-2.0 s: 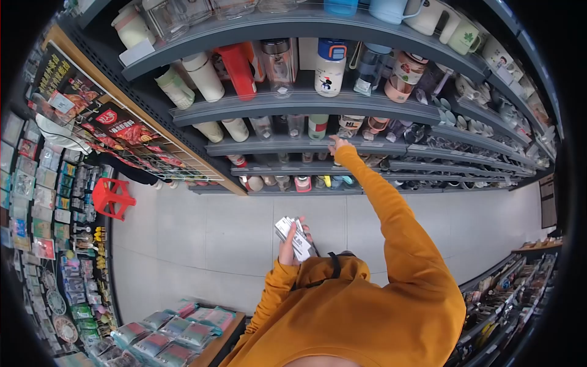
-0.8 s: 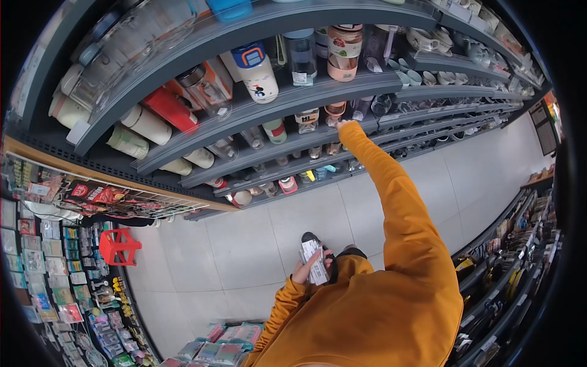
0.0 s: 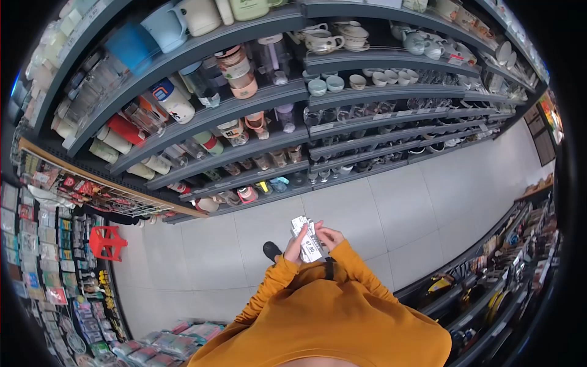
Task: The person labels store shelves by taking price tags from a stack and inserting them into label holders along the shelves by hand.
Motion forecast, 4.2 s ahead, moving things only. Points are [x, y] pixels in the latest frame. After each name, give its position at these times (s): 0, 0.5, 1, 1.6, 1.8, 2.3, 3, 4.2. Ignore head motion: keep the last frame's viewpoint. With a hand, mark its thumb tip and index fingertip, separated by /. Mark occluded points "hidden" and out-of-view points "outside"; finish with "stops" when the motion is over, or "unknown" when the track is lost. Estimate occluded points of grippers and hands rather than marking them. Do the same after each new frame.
stack of price tags: [307, 239] [356, 227] [366, 222] [389, 228] [398, 226] [408, 219] [405, 213] [386, 216]
left hand: [304, 225]/[320, 225] [353, 219]/[343, 202] [373, 214]/[353, 195] [388, 214]/[360, 196] [394, 211]/[377, 189] [403, 208]/[389, 189] [411, 209]/[392, 186] [363, 202]/[362, 189]
right hand: [318, 233]/[314, 233] [361, 225]/[352, 225] [376, 224]/[365, 223] [400, 245]/[405, 222] [403, 244]/[409, 222] [417, 232]/[419, 206] [409, 226]/[413, 203] [404, 225]/[404, 211]

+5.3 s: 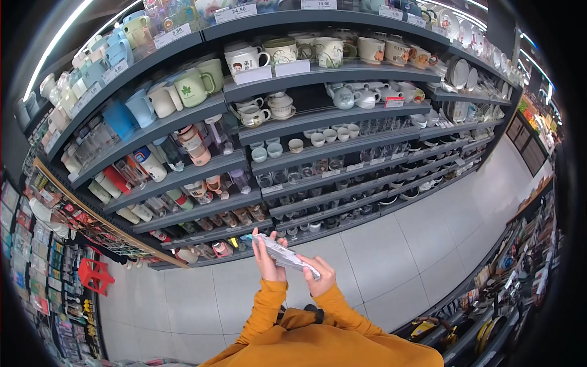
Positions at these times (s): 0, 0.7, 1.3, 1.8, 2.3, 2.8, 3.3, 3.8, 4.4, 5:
stack of price tags: [283, 254] [284, 259] [286, 256] [283, 260] [259, 260] [286, 260] [282, 260] stops
left hand: [258, 239]/[257, 229] [266, 243]/[269, 238] [280, 248]/[269, 238] [270, 250]/[265, 243] [236, 254]/[243, 245] [275, 250]/[271, 240] [268, 250]/[262, 242] [261, 248]/[255, 240] [267, 247]/[259, 240] [256, 246]/[251, 239]
right hand: [304, 268]/[301, 256] [289, 274]/[293, 257] [295, 267]/[302, 249] [294, 268]/[297, 251] [303, 271]/[302, 261] [292, 270]/[297, 253] [294, 270]/[300, 254] [296, 269]/[298, 256] [295, 268]/[299, 254] [304, 267]/[300, 261]

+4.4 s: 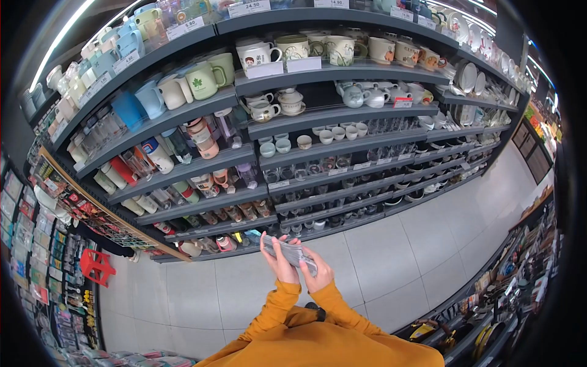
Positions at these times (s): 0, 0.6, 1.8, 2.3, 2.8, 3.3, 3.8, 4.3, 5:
stack of price tags: [289, 253] [284, 252] [297, 256] [302, 251] [282, 251] [290, 257] [287, 256] [285, 259] [290, 263]
left hand: [274, 240]/[266, 233] [263, 239]/[258, 233] [280, 239]/[287, 234] [296, 242]/[290, 231] [258, 239]/[254, 230] [274, 242]/[276, 239] [275, 244]/[268, 238] [269, 247]/[264, 241] [273, 247]/[276, 242]
right hand: [301, 263]/[306, 249] [310, 262]/[306, 256] [298, 265]/[306, 250] [306, 259]/[312, 245] [316, 268]/[314, 257] [294, 268]/[301, 250] [302, 269]/[308, 251] [303, 271]/[302, 259] [294, 281]/[300, 264]

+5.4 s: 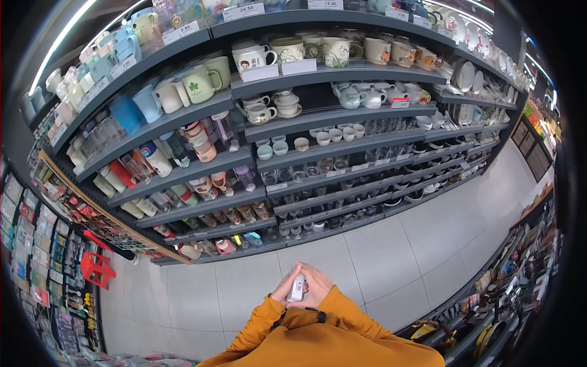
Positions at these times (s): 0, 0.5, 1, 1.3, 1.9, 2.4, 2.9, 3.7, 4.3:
stack of price tags: [297, 287] [299, 287] [306, 280] [294, 246] [306, 233] [319, 237] [344, 266] [418, 212] [474, 215]
4.50 price tag: hidden hidden hidden hidden [307, 238] [326, 239] [360, 259] [440, 194] [492, 204]
left hand: [297, 265]/[308, 272] [302, 273]/[304, 261] [307, 282]/[314, 278] [298, 244]/[306, 235] [312, 230]/[314, 202] [327, 246]/[333, 224] [350, 268]/[351, 267] [424, 215]/[425, 213] [480, 217]/[479, 218]
right hand: [291, 303]/[298, 269] [292, 308]/[290, 275] [304, 300]/[297, 274] [302, 275]/[320, 227] [326, 243]/[331, 225] [342, 241]/[346, 221] [364, 265]/[367, 262] [434, 218]/[438, 215] [482, 228]/[483, 226]

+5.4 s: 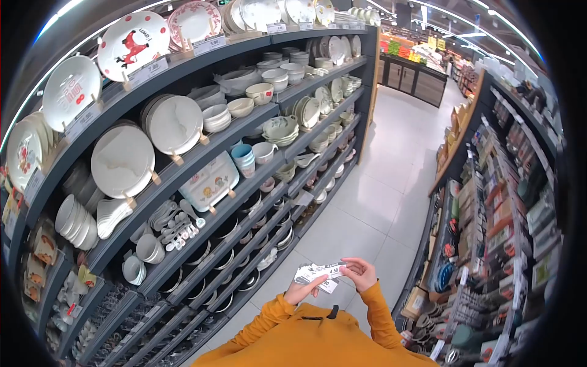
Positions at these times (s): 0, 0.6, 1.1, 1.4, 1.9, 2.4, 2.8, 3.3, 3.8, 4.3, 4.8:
stack of price tags: [315, 277] [349, 176] [371, 155] [371, 153] [363, 156] [352, 139] [351, 243] [313, 320] [252, 305] [227, 326] outside
4.50 price tag: [328, 271] [349, 86] [321, 66] [323, 67] [330, 67] [345, 66] hidden hidden hidden hidden hidden
15.90 price tag: hidden hidden [371, 155] [372, 153] [363, 155] [351, 136] [350, 233] [311, 309] [250, 287] [227, 308] outside
left hand: [325, 278]/[325, 276] [352, 172]/[351, 172] [373, 155]/[370, 153] [372, 152]/[369, 151] [365, 154]/[359, 156] [353, 138]/[343, 138] [357, 235]/[344, 234] [319, 315]/[304, 313] [255, 300]/[246, 296] [229, 323]/[228, 315] outside
right hand: [341, 271]/[342, 261] [347, 99]/[343, 98] [318, 69]/[314, 69] [318, 72]/[315, 72] [323, 70]/[319, 67] [359, 124]/[354, 122] [355, 213]/[356, 213] [325, 288]/[310, 283] [260, 277]/[247, 270] [240, 303]/[228, 292] outside

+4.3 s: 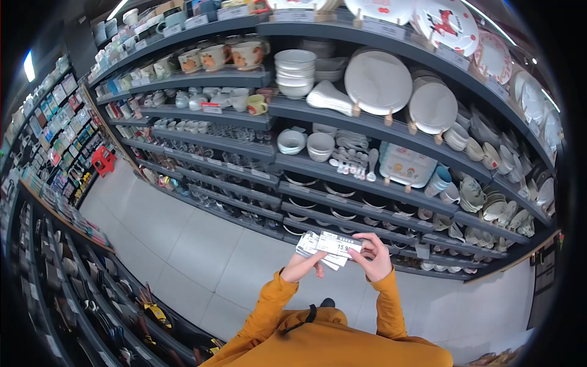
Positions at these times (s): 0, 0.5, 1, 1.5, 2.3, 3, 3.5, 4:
stack of price tags: [319, 251] [167, 254] [132, 224] [100, 186] [83, 175] [103, 171] [109, 162] [112, 156]
15.90 price tag: [338, 245] [160, 245] [126, 212] [99, 171] [81, 166] [125, 151] [154, 142] [155, 145]
50.50 price tag: hidden hidden hidden [101, 185] [83, 175] [103, 171] [109, 161] [113, 155]
left hand: [325, 252]/[329, 248] [167, 256]/[175, 250] [132, 221]/[139, 219] [100, 182]/[104, 181] [82, 172]/[86, 171] [103, 169]/[106, 169] [107, 160]/[112, 161] [112, 155]/[116, 156]
right hand: [351, 254]/[355, 239] [175, 248]/[177, 238] [139, 214]/[140, 207] [106, 168]/[106, 163] [87, 166]/[89, 162] [131, 154]/[132, 153] [159, 143]/[161, 143] [161, 146]/[163, 146]

